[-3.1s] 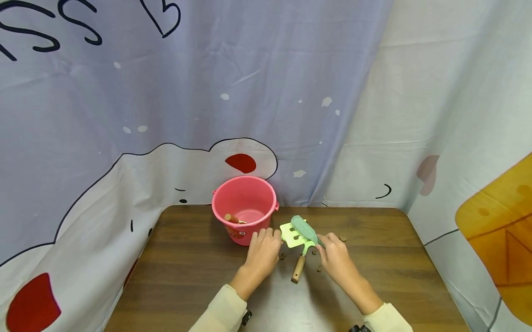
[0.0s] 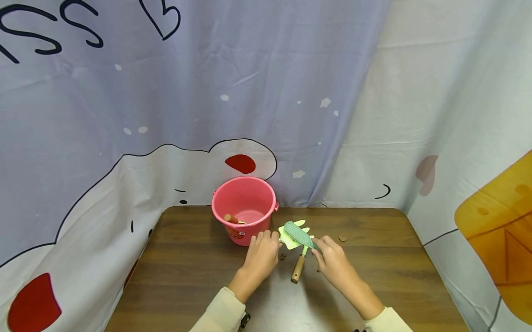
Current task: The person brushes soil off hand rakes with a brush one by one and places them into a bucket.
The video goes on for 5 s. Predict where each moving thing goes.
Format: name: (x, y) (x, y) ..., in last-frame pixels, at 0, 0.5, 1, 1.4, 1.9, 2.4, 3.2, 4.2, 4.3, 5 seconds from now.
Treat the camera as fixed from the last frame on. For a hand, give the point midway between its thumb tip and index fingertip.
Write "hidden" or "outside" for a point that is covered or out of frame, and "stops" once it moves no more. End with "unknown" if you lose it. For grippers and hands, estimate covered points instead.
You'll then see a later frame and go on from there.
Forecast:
green cleaning brush: (304, 239) (317, 236) (335, 230) (340, 236) stops
pale green three-pronged hand fork with wooden handle: (283, 237) (283, 238) (277, 232) (263, 220) (242, 210) (240, 206) (243, 208) (243, 218) stops
left hand: (278, 242) (276, 243) (268, 239) (255, 228) (235, 220) (236, 214) (236, 212) (239, 214) stops
right hand: (312, 244) (324, 241) (340, 236) (345, 242) stops

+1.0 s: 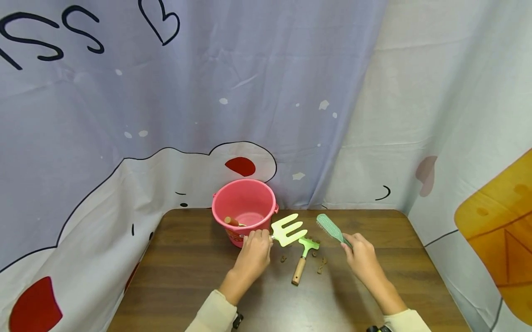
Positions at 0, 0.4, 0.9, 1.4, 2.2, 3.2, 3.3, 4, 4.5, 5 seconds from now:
green cleaning brush: (335, 231) (340, 238) (340, 242) (340, 241) (338, 241) (337, 240) (337, 241) (339, 241) stops
pale green three-pronged hand fork with wooden handle: (277, 234) (263, 222) (242, 212) (240, 208) (243, 210) (243, 220) stops
left hand: (268, 240) (255, 230) (235, 222) (236, 216) (236, 214) (239, 216) (239, 216) (242, 214) (246, 210) (254, 218)
right hand: (340, 237) (345, 244) (345, 248) (346, 247) (343, 247) (343, 246) (343, 246) (344, 247) stops

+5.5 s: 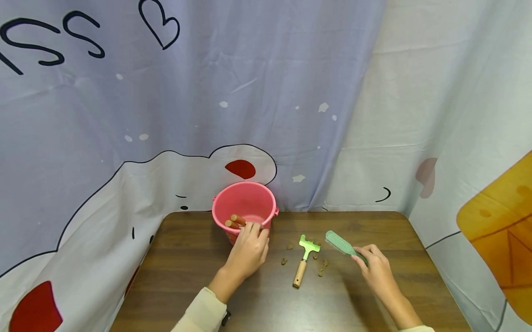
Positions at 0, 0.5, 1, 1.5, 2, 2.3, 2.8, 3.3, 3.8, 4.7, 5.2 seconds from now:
green cleaning brush: (345, 247) (346, 249) (346, 249) (345, 250) (345, 252) (344, 252) (344, 252) (344, 254) (343, 255) (338, 251) (331, 244)
small green hand rake with wooden handle: (304, 260) (304, 260) (304, 260) (304, 260) (305, 258) (306, 257) (305, 256) (299, 254) (293, 254) (287, 247) (286, 243)
left hand: (266, 235) (279, 248) (286, 252) (298, 256) (305, 261) (304, 262) (301, 262) (293, 260) (285, 255) (280, 251) (276, 246)
right hand: (351, 251) (352, 252) (353, 254) (351, 255) (352, 256) (351, 257) (350, 257) (351, 258) (349, 259) (343, 255) (336, 248)

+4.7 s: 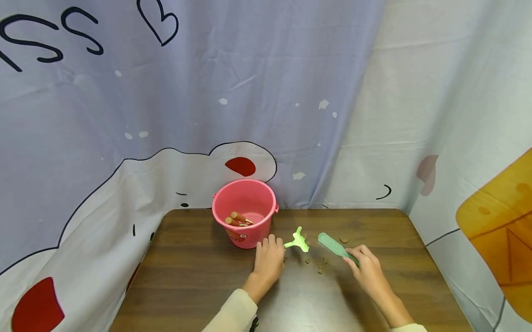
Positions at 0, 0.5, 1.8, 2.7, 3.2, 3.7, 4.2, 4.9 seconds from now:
green cleaning brush: (338, 248) (330, 241) (315, 241) (328, 239) (313, 242) (310, 245) (312, 243) (320, 240)
left hand: (280, 248) (276, 244) (276, 237) (270, 237) (271, 239) (274, 241) (274, 239) (269, 241)
right hand: (343, 252) (336, 245) (321, 244) (334, 243) (320, 244) (318, 246) (322, 244) (328, 243)

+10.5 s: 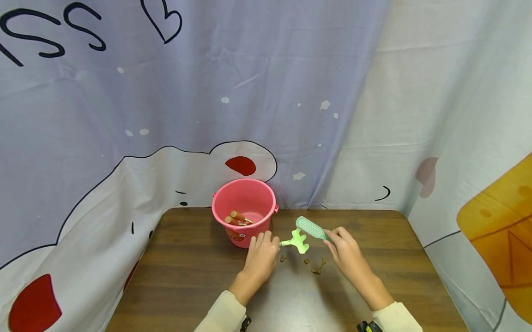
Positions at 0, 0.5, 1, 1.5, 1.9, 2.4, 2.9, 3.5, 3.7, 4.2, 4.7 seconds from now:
green cleaning brush: (317, 231) (317, 232) (330, 233) (329, 236) (326, 234) (322, 234) (318, 240) (326, 242) (326, 239) (319, 239) (319, 251)
right hand: (323, 235) (324, 234) (336, 237) (334, 239) (333, 239) (329, 241) (322, 245) (331, 248) (332, 245) (325, 245) (323, 255)

